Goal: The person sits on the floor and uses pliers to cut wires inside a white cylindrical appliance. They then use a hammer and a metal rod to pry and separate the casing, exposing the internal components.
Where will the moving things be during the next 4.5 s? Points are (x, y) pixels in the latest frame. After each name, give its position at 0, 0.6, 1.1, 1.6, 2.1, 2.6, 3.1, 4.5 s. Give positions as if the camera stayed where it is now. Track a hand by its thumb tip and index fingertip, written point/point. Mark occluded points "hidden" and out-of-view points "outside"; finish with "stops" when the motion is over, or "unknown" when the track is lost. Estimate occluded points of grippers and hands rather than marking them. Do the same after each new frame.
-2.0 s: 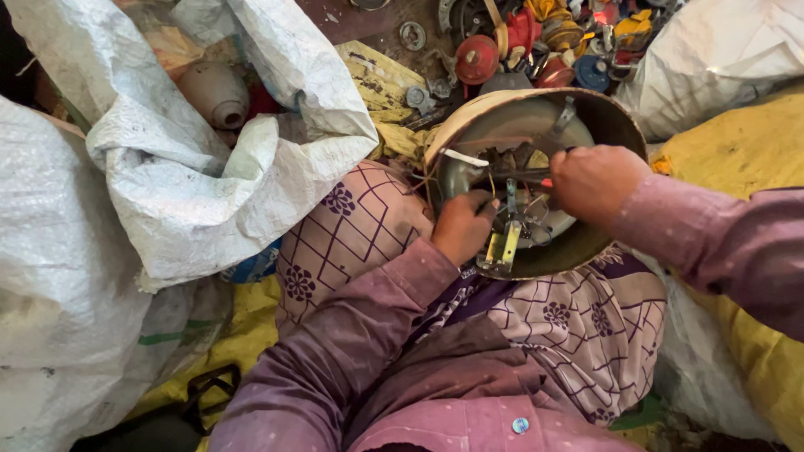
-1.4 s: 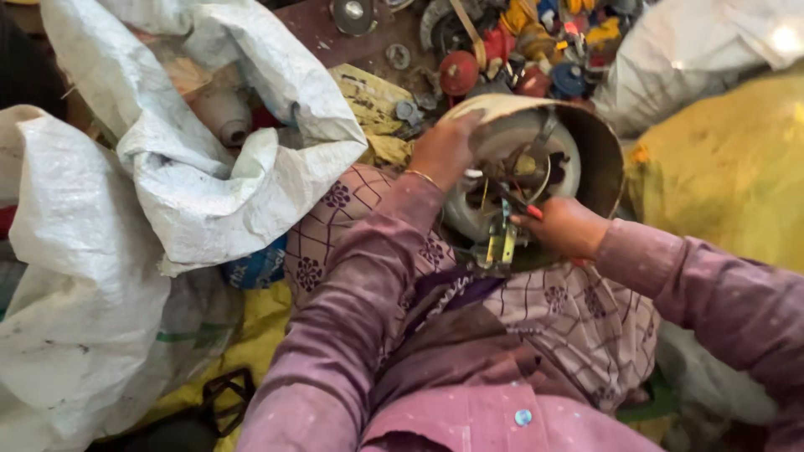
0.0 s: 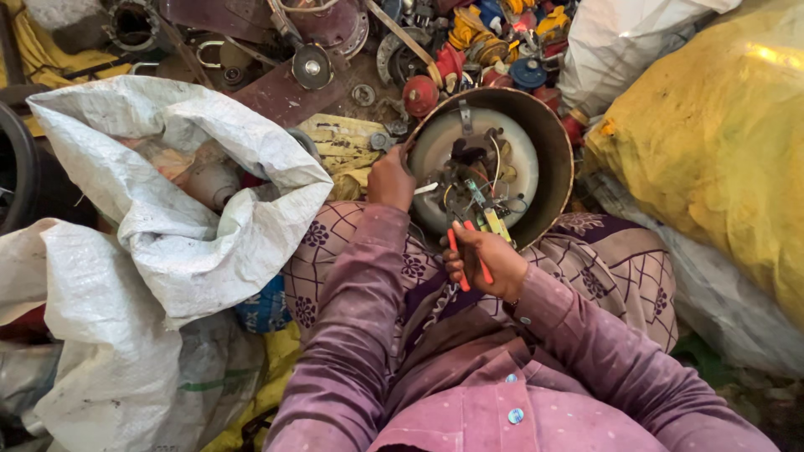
red-handled pliers: (465, 245) (463, 231) (459, 225) (452, 225) (454, 231) (560, 228) (603, 269) (470, 229)
left hand: (403, 155)/(406, 148) (434, 184)/(421, 166) (470, 254)/(444, 218) (449, 256)/(441, 212) (447, 257)/(446, 210) (420, 263)/(426, 244) (429, 193)/(414, 190) (444, 199)/(438, 193)
right hand: (456, 222)/(452, 241) (466, 211)/(448, 227) (459, 204)/(440, 223) (444, 220)/(434, 232) (448, 229)/(443, 246) (563, 239)/(548, 217) (627, 268)/(590, 257) (476, 204)/(452, 223)

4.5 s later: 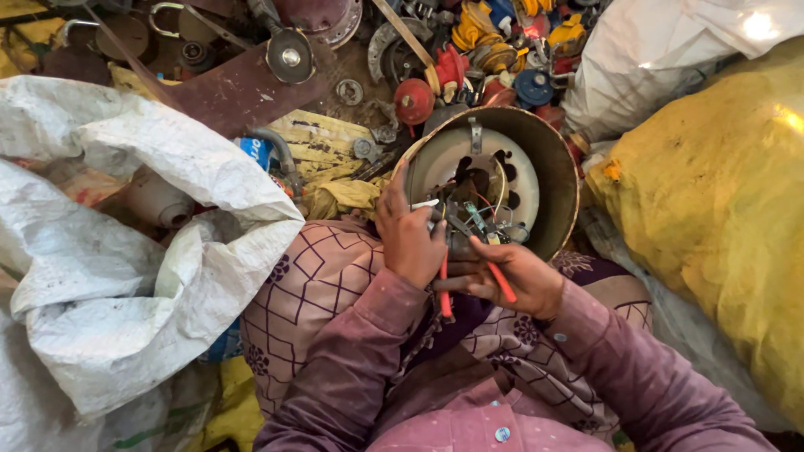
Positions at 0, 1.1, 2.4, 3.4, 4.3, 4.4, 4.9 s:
white cylindrical rice cooker body: (487, 191) (497, 193) (495, 224) (494, 209) (490, 211) (491, 213) (491, 207)
red-handled pliers: (467, 261) (471, 272) (476, 307) (495, 319) (492, 310) (482, 294) (490, 310)
left hand: (442, 226)/(436, 219) (412, 173)/(419, 142) (540, 153)/(512, 120) (508, 119)/(508, 119) (514, 132)/(512, 134) (518, 134)/(515, 134) (468, 114)/(468, 114)
right hand: (477, 236)/(447, 251) (464, 248)/(460, 269) (461, 304)/(477, 329) (487, 325)/(488, 342) (485, 301)/(485, 328) (477, 278)/(479, 299) (485, 313)/(489, 332)

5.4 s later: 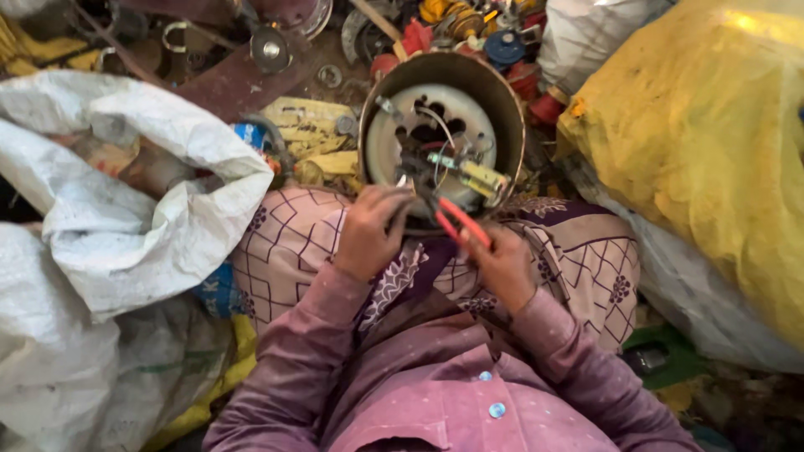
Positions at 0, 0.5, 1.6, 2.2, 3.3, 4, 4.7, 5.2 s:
red-handled pliers: (454, 217) (435, 143) (399, 141) (330, 125) (312, 147) (317, 153) stops
left hand: (402, 202)/(406, 184) (428, 158)/(429, 131) (350, 128)/(368, 161) (205, 128)/(248, 117) (211, 127)/(257, 122) (219, 127)/(261, 125) stops
right hand: (467, 235)/(468, 240) (431, 146)/(438, 128) (482, 72)/(474, 108) (411, 178)/(418, 157) (401, 173)/(410, 152) (416, 156)/(420, 146) (416, 154)/(418, 147) (416, 173)/(404, 175)

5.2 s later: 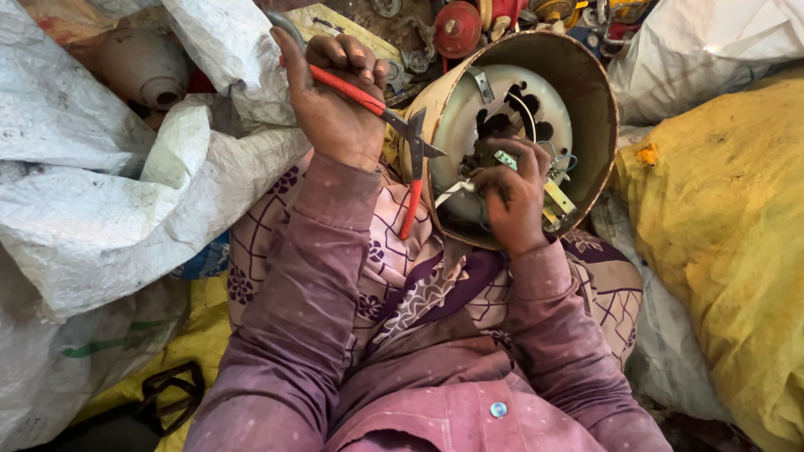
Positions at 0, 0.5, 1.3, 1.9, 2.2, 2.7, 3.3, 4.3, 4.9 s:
red-handled pliers: (398, 138) (399, 142) (401, 141) (423, 184) (462, 211) (493, 197) (483, 207) (475, 201) (492, 197)
left hand: (272, 44)/(333, 65) (275, 45)/(334, 69) (277, 44)/(335, 69) (332, 49)/(382, 92) (397, 86)/(442, 128) (479, 115)/(449, 137) (469, 158)/(443, 154) (465, 213)/(451, 204) (491, 214)/(482, 189)
right hand: (489, 186)/(475, 183) (473, 207)/(468, 180) (491, 191)/(486, 176) (504, 199)/(505, 185) (428, 271)/(430, 260) (502, 216)/(475, 230) (491, 215)/(474, 235) (489, 216)/(461, 228) (530, 194)/(495, 217)

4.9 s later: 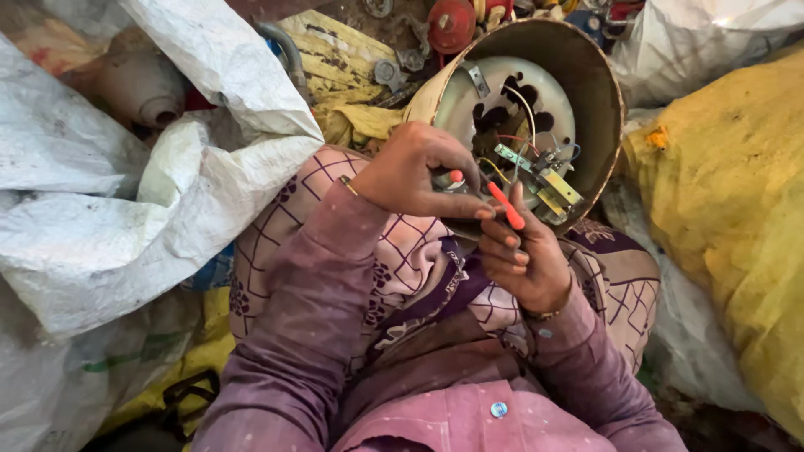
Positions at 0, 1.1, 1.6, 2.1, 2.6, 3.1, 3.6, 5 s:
white cylindrical rice cooker body: (518, 131) (509, 137) (503, 134) (496, 134) (504, 138) (506, 133) (510, 141) (520, 141)
red-handled pliers: (484, 195) (460, 219) (453, 228) (459, 201) (493, 148) (497, 148) (495, 150) (531, 198)
left hand: (481, 212)/(471, 188) (446, 97)/(436, 41) (442, 98)/(430, 32) (468, 131)/(447, 45) (466, 93)/(432, 54) (453, 98)/(445, 56) (441, 114)/(455, 56) (471, 103)/(458, 62)
right hand: (524, 187)/(489, 214) (451, 207)/(444, 125) (431, 262)/(449, 162) (427, 232)/(452, 117) (517, 133)/(488, 132) (508, 127)/(487, 136) (518, 113)/(497, 123) (542, 235)/(574, 199)

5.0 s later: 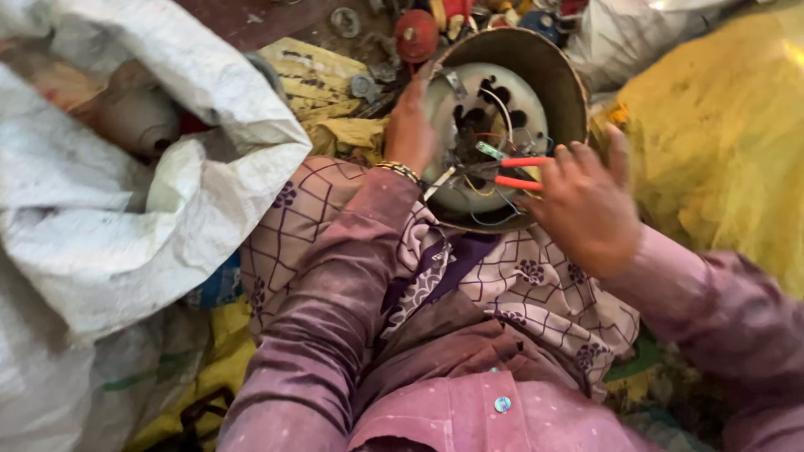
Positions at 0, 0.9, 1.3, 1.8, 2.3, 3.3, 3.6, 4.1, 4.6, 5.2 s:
white cylindrical rice cooker body: (495, 129) (499, 132) (497, 135) (523, 130) (523, 130) (523, 124) (483, 70) (360, 43) (369, 36) (365, 27)
red-handled pliers: (509, 172) (533, 242) (539, 292) (538, 254) (517, 254) (603, 255) (603, 251) (588, 221) (584, 147) (584, 147)
left hand: (445, 100)/(428, 65) (434, 102)/(425, 66) (454, 109)/(432, 75) (533, 266)/(538, 286) (526, 285)/(513, 294) (514, 213)/(511, 218) (459, 43)/(457, 41) (256, 0)/(277, 17) outside/(286, 19) (265, 7)/(273, 21)
right hand: (524, 204)/(547, 167) (505, 230)/(522, 263) (527, 298)/(538, 322) (546, 237)/(535, 265) (517, 247)/(514, 274) (614, 247)/(587, 250) (613, 243)/(588, 249) (577, 222)/(567, 228) (611, 214)/(651, 181) outside

